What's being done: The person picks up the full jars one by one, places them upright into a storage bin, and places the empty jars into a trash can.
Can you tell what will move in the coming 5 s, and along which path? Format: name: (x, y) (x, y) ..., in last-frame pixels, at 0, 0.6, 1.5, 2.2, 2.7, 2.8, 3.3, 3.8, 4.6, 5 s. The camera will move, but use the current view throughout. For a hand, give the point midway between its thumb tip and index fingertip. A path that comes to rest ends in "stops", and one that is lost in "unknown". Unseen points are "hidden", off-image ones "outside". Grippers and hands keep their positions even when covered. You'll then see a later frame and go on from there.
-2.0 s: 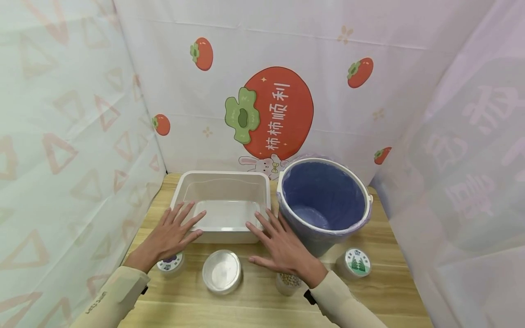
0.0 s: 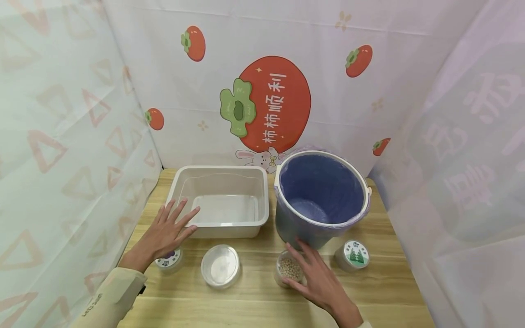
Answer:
clear jar of beans: (289, 270) (289, 270) (289, 269) (284, 265) (280, 264) (279, 263) (269, 254) (256, 242) (246, 214) (242, 204)
right hand: (286, 264) (288, 268) (285, 272) (280, 267) (275, 266) (273, 266) (262, 258) (250, 243) (240, 214) (236, 203)

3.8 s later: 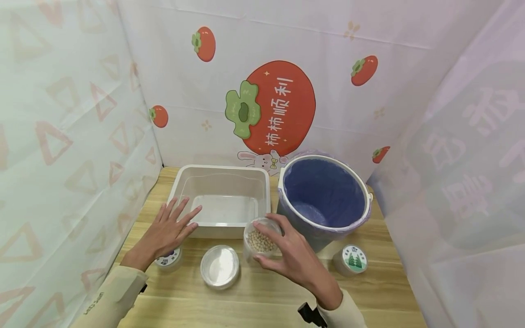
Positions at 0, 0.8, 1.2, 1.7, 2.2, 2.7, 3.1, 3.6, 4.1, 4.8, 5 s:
clear jar of beans: (262, 241) (253, 213) (249, 204) (240, 196) (240, 195) (242, 198) (242, 201) (243, 203) (241, 206) (246, 213) (246, 213)
right hand: (255, 243) (246, 214) (242, 202) (234, 192) (234, 191) (235, 195) (236, 198) stops

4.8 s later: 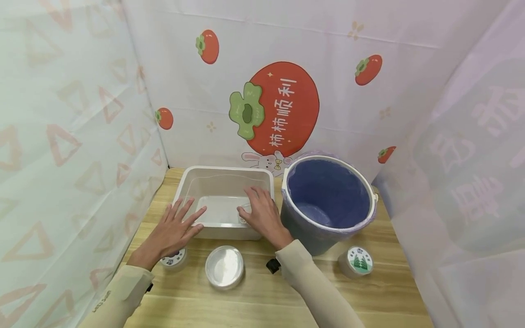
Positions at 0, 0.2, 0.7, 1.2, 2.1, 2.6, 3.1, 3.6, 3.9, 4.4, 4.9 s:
right hand: (241, 199) (241, 199) (241, 199) (241, 200) (275, 197) (298, 197) (322, 199) (340, 200) (345, 201) (347, 203) (348, 206)

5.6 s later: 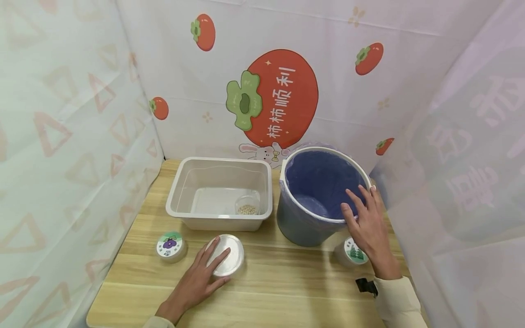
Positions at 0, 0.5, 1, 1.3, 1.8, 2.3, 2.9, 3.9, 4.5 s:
empty clear round container: (225, 256) (227, 252) (230, 237) (234, 213) (250, 181) (278, 169) (298, 167) (313, 174) (306, 206)
left hand: (228, 267) (231, 263) (232, 247) (236, 225) (252, 192) (281, 180) (301, 176) (319, 174) (309, 182)

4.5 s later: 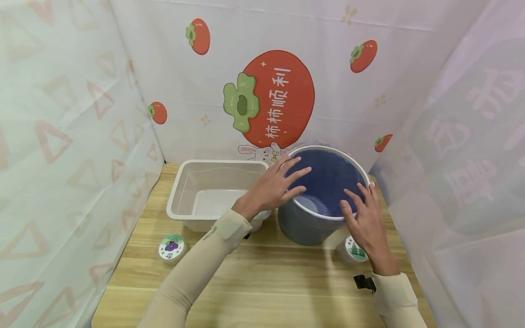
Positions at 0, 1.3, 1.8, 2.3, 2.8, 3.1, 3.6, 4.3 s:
left hand: (307, 180) (252, 199) (227, 204) (203, 212) (180, 226) (174, 235) (174, 244) (177, 251)

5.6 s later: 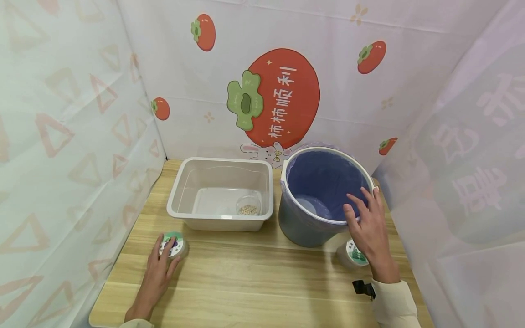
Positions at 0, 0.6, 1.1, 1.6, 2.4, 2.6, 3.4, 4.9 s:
small jar with grape-print lid: (171, 246) (166, 247) (158, 245) (164, 225) (200, 186) (213, 180) (264, 168) (320, 177)
left hand: (176, 249) (170, 251) (161, 249) (167, 229) (204, 193) (217, 187) (267, 176) (320, 183)

